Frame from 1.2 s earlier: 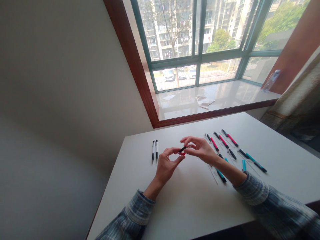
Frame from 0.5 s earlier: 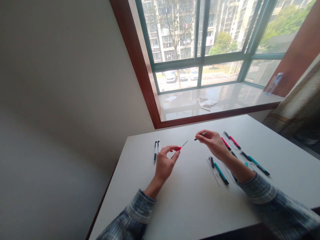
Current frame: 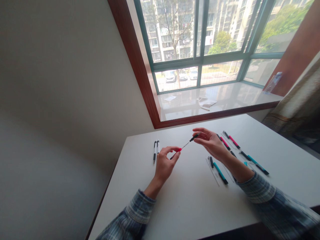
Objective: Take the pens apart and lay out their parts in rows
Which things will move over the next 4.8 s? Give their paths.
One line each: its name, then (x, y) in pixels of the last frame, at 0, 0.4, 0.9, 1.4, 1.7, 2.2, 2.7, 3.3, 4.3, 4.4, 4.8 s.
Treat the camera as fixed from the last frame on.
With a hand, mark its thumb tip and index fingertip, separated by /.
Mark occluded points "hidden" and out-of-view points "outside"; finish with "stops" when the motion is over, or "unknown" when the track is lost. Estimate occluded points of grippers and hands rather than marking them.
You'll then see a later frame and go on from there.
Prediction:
pink pen barrel with black clip: (177, 152) (176, 153) (177, 154) (175, 153) (177, 154) (177, 154) (177, 154) (178, 154) (179, 155) (179, 154) (181, 141)
black grip section of pink pen: (194, 138) (192, 141) (188, 146) (186, 148) (187, 150) (188, 150) (188, 152) (188, 153) (187, 153) (187, 152) (192, 142)
left hand: (179, 152)/(181, 150) (180, 152)/(181, 151) (181, 153)/(182, 151) (180, 152)/(181, 151) (183, 153)/(183, 152) (183, 154)/(184, 153) (183, 154)/(184, 153) (184, 154)/(185, 154) (183, 155)/(184, 155) (183, 154)/(183, 154) (172, 146)/(168, 138)
right hand: (195, 140)/(193, 131) (193, 143)/(191, 135) (189, 149)/(187, 145) (187, 150)/(188, 148) (188, 146)/(193, 153) (189, 146)/(192, 154) (189, 148)/(194, 156) (189, 149)/(194, 158) (188, 154)/(192, 155) (188, 152)/(191, 153) (192, 142)/(194, 145)

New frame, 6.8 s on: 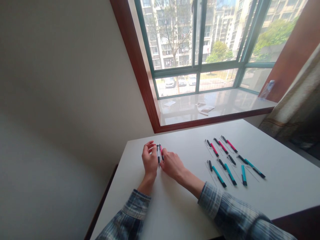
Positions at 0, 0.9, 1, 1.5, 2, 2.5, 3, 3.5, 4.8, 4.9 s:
black grip section of teal pen: (210, 165) (210, 165) (210, 165) (210, 165) (205, 165) (184, 164) (179, 160) stops
small silver pen tip: (207, 161) (207, 161) (207, 161) (207, 161) (205, 161) (202, 160) (200, 160) (195, 156) (184, 158) (184, 159)
left hand: (155, 146)/(154, 142) (156, 150)/(158, 147) (156, 151)/(158, 148) (163, 153)/(165, 152) (165, 154)/(166, 152) (183, 165)/(181, 159) (179, 162)/(178, 162) stops
right hand: (165, 162)/(163, 156) (192, 153)/(191, 150) (196, 157)/(194, 152) (203, 171)/(198, 158) (203, 171)/(198, 160) (182, 169)/(175, 159) (197, 159)/(196, 161) (193, 157)/(193, 158) (182, 158)/(184, 161) (183, 157)/(186, 164)

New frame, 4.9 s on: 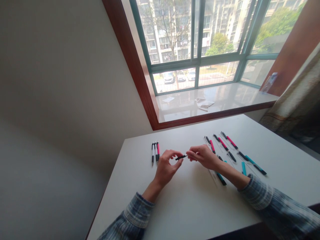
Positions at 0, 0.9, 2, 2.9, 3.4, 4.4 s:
teal pen barrel with black clip: (220, 177) (220, 177) (220, 177) (183, 163) (182, 164) (179, 161)
small silver pen tip: (186, 155) (186, 157) (182, 165) hidden hidden hidden
right hand: (187, 153)/(190, 161) (188, 158)/(189, 160) (222, 188)/(205, 157) (188, 170)/(177, 149) (187, 169)/(175, 151) (215, 175)/(217, 178)

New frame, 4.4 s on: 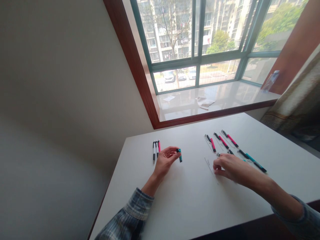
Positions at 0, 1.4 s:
right hand: (216, 171)/(217, 173) (184, 150)/(182, 149)

